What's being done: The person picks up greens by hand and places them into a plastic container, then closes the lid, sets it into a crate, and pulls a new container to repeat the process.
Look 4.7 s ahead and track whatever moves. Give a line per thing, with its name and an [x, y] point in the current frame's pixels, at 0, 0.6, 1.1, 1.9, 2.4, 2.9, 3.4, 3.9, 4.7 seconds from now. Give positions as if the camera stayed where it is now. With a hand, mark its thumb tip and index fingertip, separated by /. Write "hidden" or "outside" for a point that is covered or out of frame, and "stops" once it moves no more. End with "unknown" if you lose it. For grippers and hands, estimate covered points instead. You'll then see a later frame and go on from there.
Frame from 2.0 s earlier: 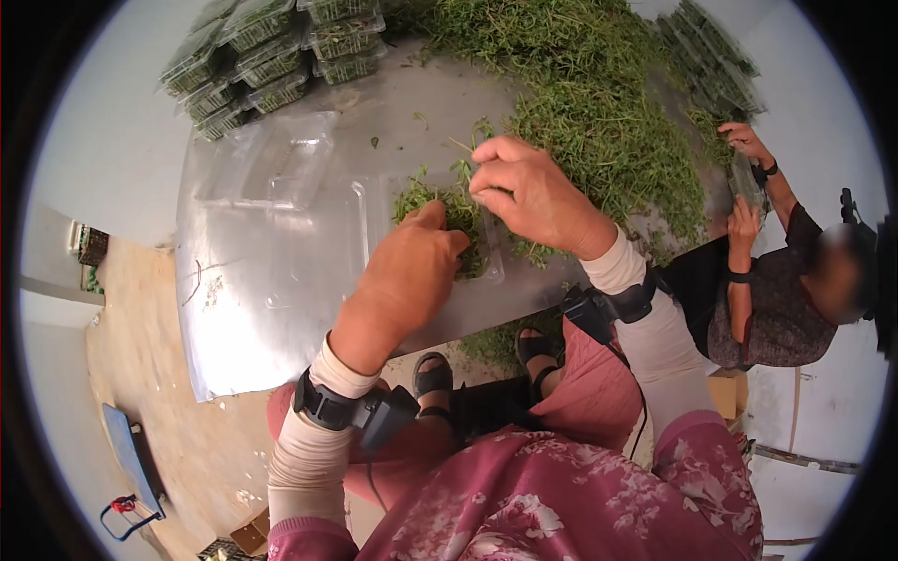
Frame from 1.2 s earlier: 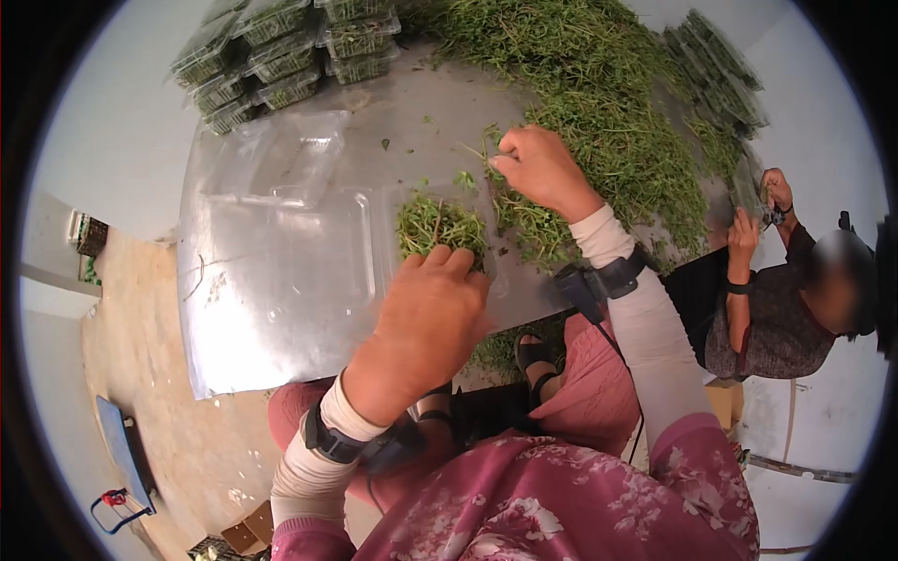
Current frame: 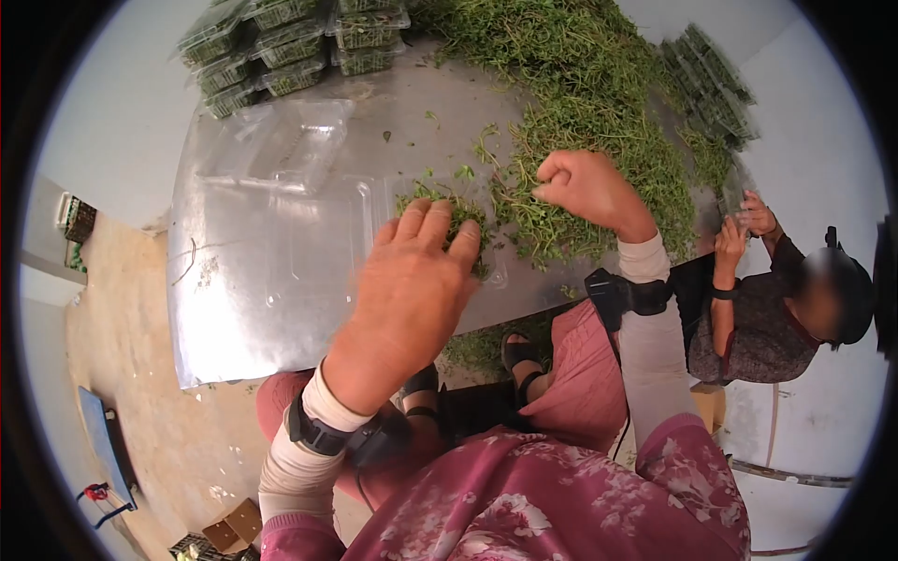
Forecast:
small bunch of green sprigs: [537, 191] [548, 167] [565, 132] [543, 161] [507, 193] [514, 182] [548, 152] [552, 147] [533, 148]
left hand: [466, 278]/[468, 229] [475, 298]/[468, 246] [416, 244]/[405, 191] [398, 238]/[397, 206] [394, 238]/[394, 212] [477, 296]/[462, 252] [477, 291]/[461, 245] [467, 285]/[454, 239] [463, 251]/[456, 230]
right hand: [540, 194]/[547, 181] [544, 171]/[556, 175] [563, 122]/[567, 133] [542, 158]/[554, 172] [508, 196]/[512, 192] [515, 188]/[524, 185] [547, 152]/[548, 158] [551, 146]/[552, 150] [538, 143]/[536, 144]

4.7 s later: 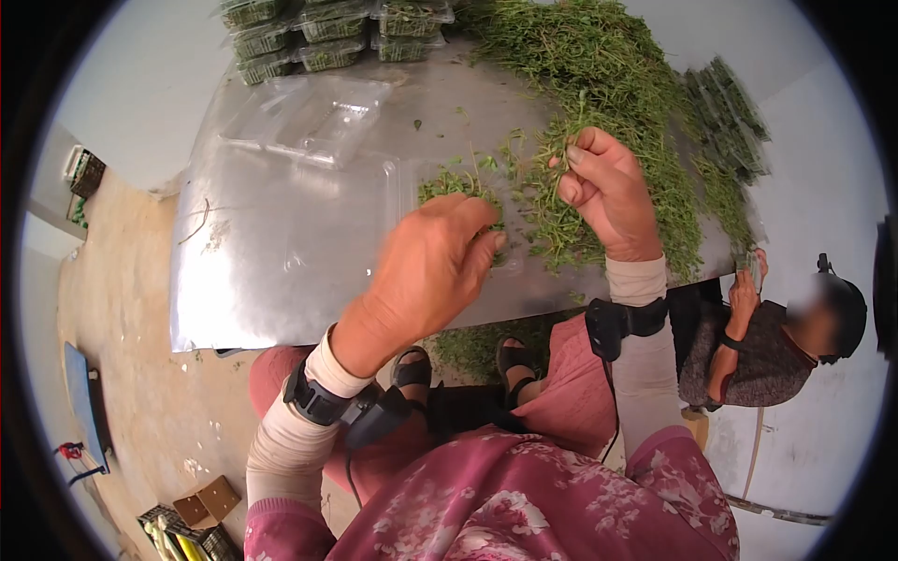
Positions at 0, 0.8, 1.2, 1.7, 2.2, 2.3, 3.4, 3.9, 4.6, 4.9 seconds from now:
small bunch of green sprigs: [568, 151] [500, 178] [487, 181] [495, 181] [483, 198] [485, 200] hidden hidden hidden hidden
thin green sprig: hidden hidden hidden hidden hidden hidden [471, 148] [455, 154] [493, 202] hidden
left hand: [490, 240]/[486, 219] [446, 206]/[444, 205] [432, 207]/[426, 198] [440, 214]/[437, 193] [480, 273]/[472, 231] [477, 268]/[470, 228] [509, 293]/[487, 250] [505, 297]/[487, 253] [493, 290]/[489, 253] [467, 275]/[466, 240]
right hand: [573, 148]/[571, 149] [505, 174]/[504, 178] [487, 190]/[486, 182] [497, 187]/[499, 165] [496, 198]/[498, 185] [501, 192]/[502, 183] [474, 146]/[479, 152] [452, 150]/[462, 156] [513, 205]/[508, 196] [548, 188]/[541, 180]

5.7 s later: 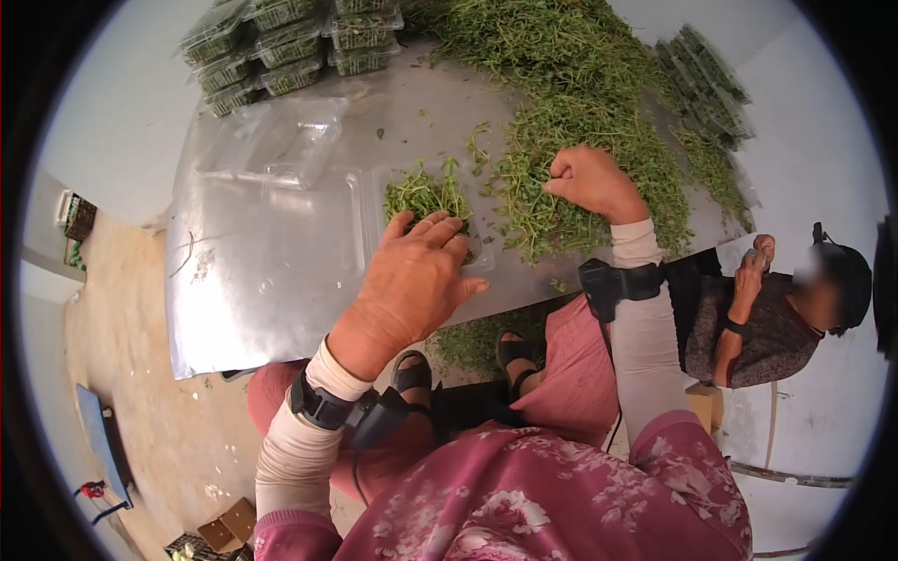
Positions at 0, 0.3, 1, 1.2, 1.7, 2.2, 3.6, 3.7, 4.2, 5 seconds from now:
small bunch of green sprigs: [543, 187] [540, 187] [534, 170] [532, 166] [488, 159] [431, 188] [389, 221] [399, 221] hidden hidden
small bunch of green sprigs: hidden hidden hidden hidden hidden hidden hidden hidden [497, 161] [516, 154]
left hand: [472, 285]/[462, 237] [466, 287]/[461, 241] [451, 287]/[449, 244] [452, 288]/[452, 243] [360, 180]/[355, 170] [342, 178]/[340, 174] [370, 232]/[382, 210] [376, 231]/[387, 211] [410, 252]/[408, 261] [408, 247]/[408, 256]
right hand: [552, 187]/[561, 178] [544, 188]/[553, 181] [541, 176]/[544, 171] [538, 166]/[539, 165] [493, 154]/[492, 154] [423, 190]/[425, 189] [423, 240]/[397, 245] [446, 209]/[419, 208] [504, 167]/[519, 159] [520, 156]/[519, 152]

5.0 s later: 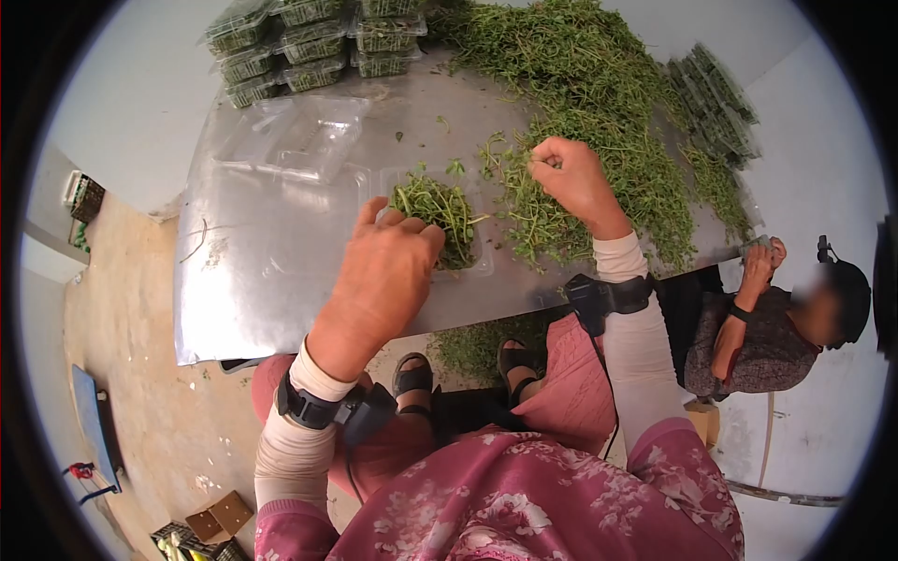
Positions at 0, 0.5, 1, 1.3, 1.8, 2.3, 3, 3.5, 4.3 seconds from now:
small bunch of green sprigs: [530, 164] [534, 151] [464, 158] [441, 206] [394, 235] hidden hidden hidden hidden
bunch of leafy green stems: hidden hidden hidden hidden hidden hidden [547, 186] [559, 168] [538, 180]
left hand: [424, 246]/[424, 255] [393, 215]/[397, 201] [355, 189]/[359, 181] [359, 209]/[363, 199] [374, 248]/[384, 233] [391, 254]/[400, 233] [413, 240]/[413, 250] [413, 244]/[417, 234] [433, 269]/[431, 250]
right hand: [534, 166]/[533, 162] [536, 146]/[533, 148] [468, 159]/[459, 151] [440, 209]/[438, 196] [436, 257]/[411, 256] [478, 196]/[458, 188] [550, 183]/[558, 163] [563, 172]/[568, 166] [536, 182]/[543, 182]

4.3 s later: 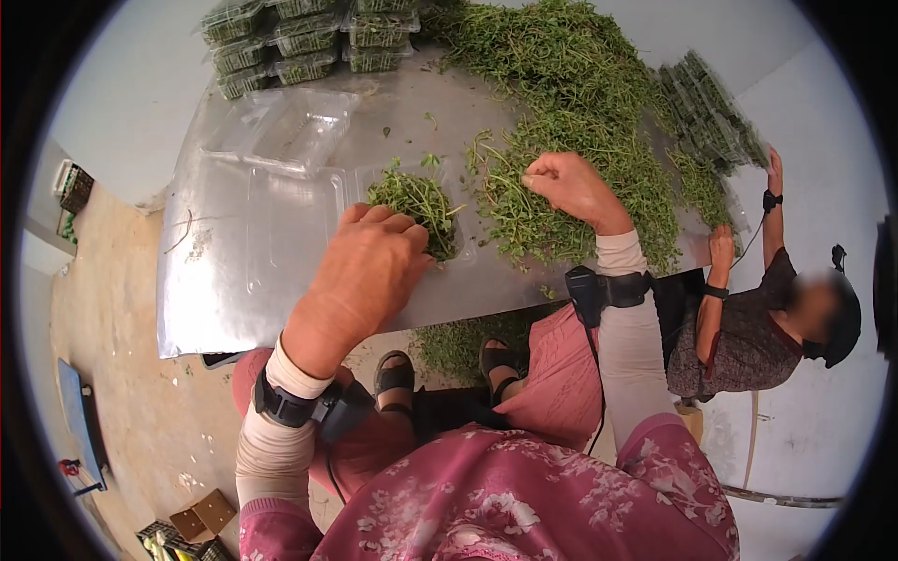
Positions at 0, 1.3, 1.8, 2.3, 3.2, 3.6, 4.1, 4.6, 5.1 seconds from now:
bunch of leafy green stems: [523, 178] [507, 190] [526, 173] [542, 154] [491, 165] [476, 167] [435, 207] [428, 207] [428, 207]
left hand: [416, 264]/[414, 245] [415, 263]/[408, 248] [414, 261]/[411, 244] [414, 263]/[412, 241] [438, 230]/[441, 201] [405, 219]/[415, 203] [369, 201]/[389, 147] [410, 231]/[419, 196] [455, 280]/[438, 240]
right hand: [522, 180]/[529, 181] [507, 194]/[520, 193] [526, 176]/[534, 184] [544, 144]/[548, 153] [503, 142]/[491, 144] [490, 149]/[482, 156] [450, 195]/[447, 193] [482, 198]/[485, 191] [467, 205]/[471, 207]

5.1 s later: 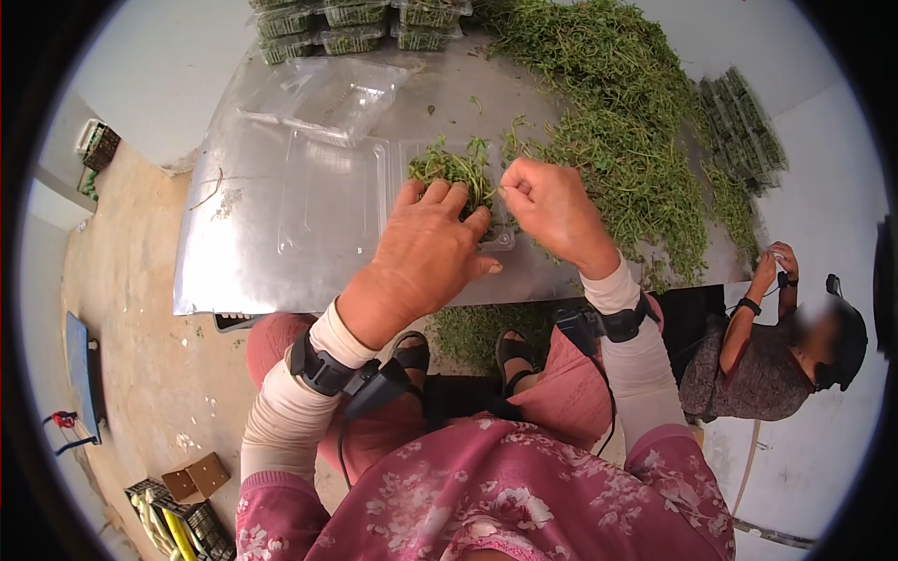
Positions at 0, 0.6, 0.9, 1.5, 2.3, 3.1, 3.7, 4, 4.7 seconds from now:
small bunch of green sprigs: hidden hidden hidden [531, 151] [515, 140] [545, 144] [469, 177] [465, 185] hidden
left hand: [491, 262]/[478, 221] [474, 263]/[479, 212] [467, 259]/[479, 197] [478, 266]/[486, 208] [475, 263]/[488, 209] [478, 262]/[491, 212] [391, 149]/[388, 138] [401, 161]/[400, 148] [470, 261]/[476, 216]
right hand: [510, 189]/[513, 192] [488, 166]/[476, 171] [558, 129]/[556, 122] [539, 160]/[542, 161] [521, 140]/[530, 140] [552, 146]/[551, 141] [479, 176]/[476, 165] [490, 168]/[486, 156] [571, 219]/[568, 196]

